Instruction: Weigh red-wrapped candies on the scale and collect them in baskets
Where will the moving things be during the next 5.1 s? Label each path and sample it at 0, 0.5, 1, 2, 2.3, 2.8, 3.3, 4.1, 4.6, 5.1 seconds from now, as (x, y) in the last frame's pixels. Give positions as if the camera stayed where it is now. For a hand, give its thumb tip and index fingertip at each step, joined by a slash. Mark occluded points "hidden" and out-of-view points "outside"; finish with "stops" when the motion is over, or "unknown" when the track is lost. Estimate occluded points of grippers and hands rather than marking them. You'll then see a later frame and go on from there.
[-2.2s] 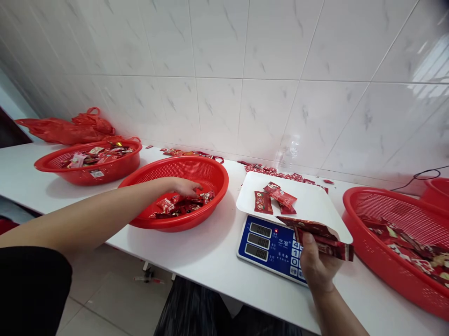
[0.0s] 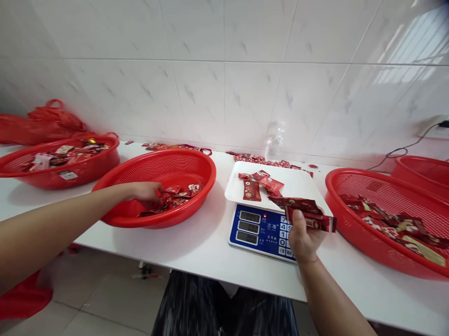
bunch of long dark red packets: (305, 213) (304, 212) (304, 208) (283, 217) (265, 227) (216, 187) (218, 188) (218, 186) stops
dark red candy packet: (252, 190) (252, 190) (252, 190) (252, 190) (252, 190) (252, 190) (252, 190) (252, 190) (249, 178) (269, 161)
bright red candy packet: (272, 185) (272, 185) (272, 185) (272, 185) (272, 185) (272, 185) (251, 179) hidden hidden hidden
left hand: (166, 201)/(167, 194) (186, 174)/(187, 167) (246, 164)/(243, 152) (255, 236)/(255, 195) (269, 238)/(277, 211) (229, 193)/(216, 175) (230, 194)/(218, 175) (232, 191)/(218, 173) stops
right hand: (294, 211)/(299, 206) (292, 210)/(297, 205) (296, 207)/(299, 201) (271, 218)/(275, 207) (259, 224)/(258, 217) (258, 181)/(265, 161) (246, 179)/(246, 175) unknown

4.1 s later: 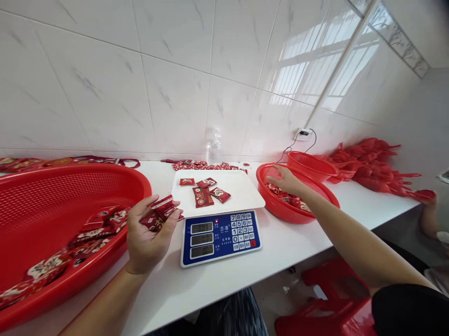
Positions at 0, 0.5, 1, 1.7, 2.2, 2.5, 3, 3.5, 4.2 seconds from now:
bunch of long dark red packets: (160, 214) (160, 212) (160, 210) (162, 207) (158, 208) (166, 211) (169, 215) (171, 218) (185, 225)
dark red candy packet: (203, 197) (198, 193) (215, 172) hidden hidden hidden hidden hidden hidden
left hand: (180, 214)/(158, 197) (176, 214)/(157, 199) (176, 212)/(159, 196) (175, 209)/(158, 193) (172, 209)/(155, 192) (178, 211)/(161, 193) (183, 217)/(167, 196) (180, 215)/(165, 193) (191, 221)/(175, 192)

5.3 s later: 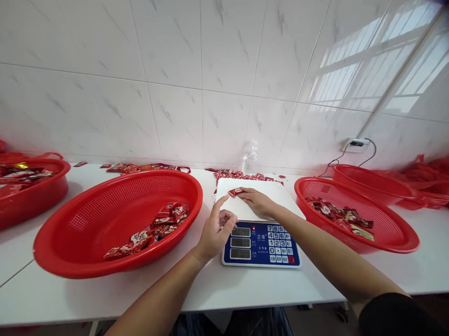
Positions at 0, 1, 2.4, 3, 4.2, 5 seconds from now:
bunch of maroon candy packets: hidden hidden hidden hidden (240, 172) (255, 193)
left hand: (236, 220)/(229, 198) (181, 227)/(177, 197) (233, 195)/(237, 179) (189, 221)/(190, 202) (247, 182)/(245, 176) (265, 197)/(260, 184)
right hand: (243, 199)/(235, 196) (273, 213)/(272, 206) (275, 205)/(271, 199) (272, 208)/(268, 203) (277, 199)/(272, 195) (268, 188)/(266, 192)

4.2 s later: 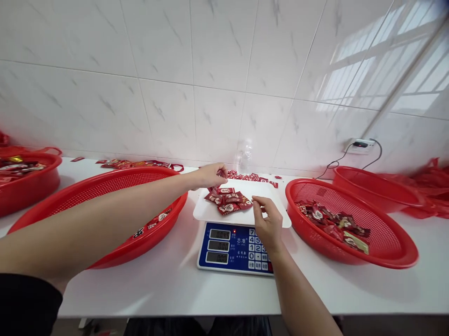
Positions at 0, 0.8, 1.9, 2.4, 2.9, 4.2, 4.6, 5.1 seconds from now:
bunch of maroon candy packets: (222, 173) (231, 197) (200, 185) (201, 187) (215, 189) (216, 180) (197, 172) (191, 171)
left hand: (229, 184)/(228, 177) (239, 202)/(237, 188) (202, 171)/(199, 167) (203, 183)/(199, 171) (218, 180)/(218, 180) (219, 180)/(221, 177) (203, 170)/(200, 163) (197, 167)/(193, 162)
right hand: (257, 204)/(252, 199) (245, 192)/(244, 196) (243, 210)/(233, 205) (232, 198)/(228, 187) (220, 193)/(216, 195) (229, 183)/(226, 181) (227, 202)/(232, 185) (221, 207)/(223, 194)

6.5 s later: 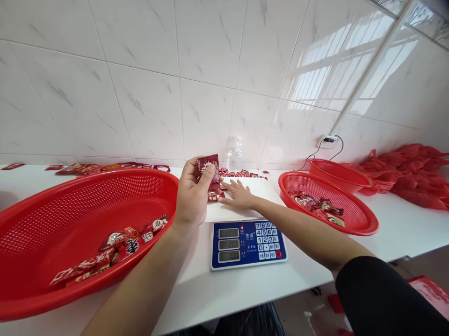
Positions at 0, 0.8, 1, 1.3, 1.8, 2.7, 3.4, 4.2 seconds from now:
bunch of maroon candy packets: (208, 171) (211, 174) (217, 180) (221, 187) (239, 195) hidden hidden hidden
left hand: (214, 166)/(208, 161) (218, 168)/(213, 164) (223, 173)/(221, 171) (225, 187)/(223, 182) (247, 197)/(239, 178) (235, 220)/(239, 190) unknown
right hand: (217, 201)/(221, 183) (232, 196)/(233, 189) (274, 177)/(275, 173) (294, 188)/(298, 181) (243, 188)/(241, 186) (258, 209)/(256, 202) (266, 221)/(268, 216) (264, 221)/(263, 216)

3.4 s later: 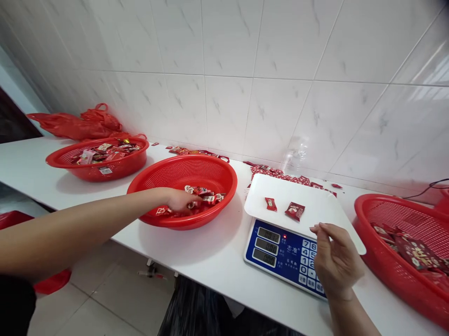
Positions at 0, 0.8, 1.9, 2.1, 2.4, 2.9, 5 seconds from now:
maroon candy packet with round logo: hidden hidden (280, 186) (283, 179) (314, 192) (326, 199) (300, 207)
right hand: (316, 233)/(320, 228) (312, 232)/(313, 226) (332, 219)/(331, 212) (335, 219)/(333, 211) (319, 218)/(324, 209) (329, 214)/(324, 214) (310, 218)/(307, 212)

